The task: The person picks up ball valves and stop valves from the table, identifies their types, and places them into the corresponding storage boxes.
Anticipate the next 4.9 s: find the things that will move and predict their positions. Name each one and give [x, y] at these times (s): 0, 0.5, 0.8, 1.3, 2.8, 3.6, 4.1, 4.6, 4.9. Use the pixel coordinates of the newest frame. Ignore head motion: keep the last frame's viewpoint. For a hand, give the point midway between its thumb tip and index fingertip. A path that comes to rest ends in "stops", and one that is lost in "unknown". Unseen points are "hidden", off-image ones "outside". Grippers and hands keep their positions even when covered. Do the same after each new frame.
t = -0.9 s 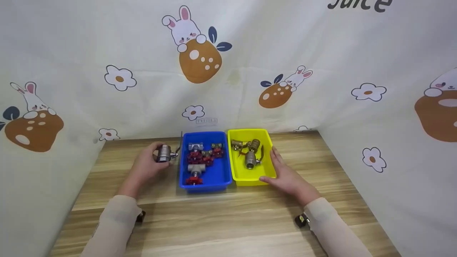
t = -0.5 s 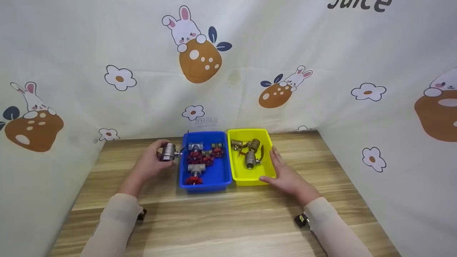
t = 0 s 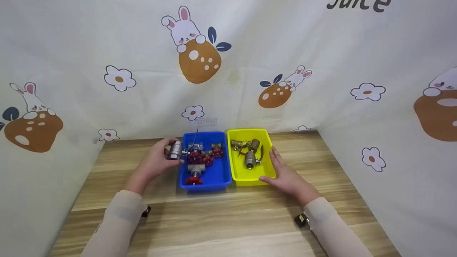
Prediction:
silver ball valve with lever handle: [176, 150] [186, 148] [192, 149] [205, 149] [239, 152] [247, 156] [246, 157] [246, 155] [244, 154]
left hand: [178, 153] [187, 152] [194, 153] [208, 155] [241, 158] [247, 161] [244, 160] stops

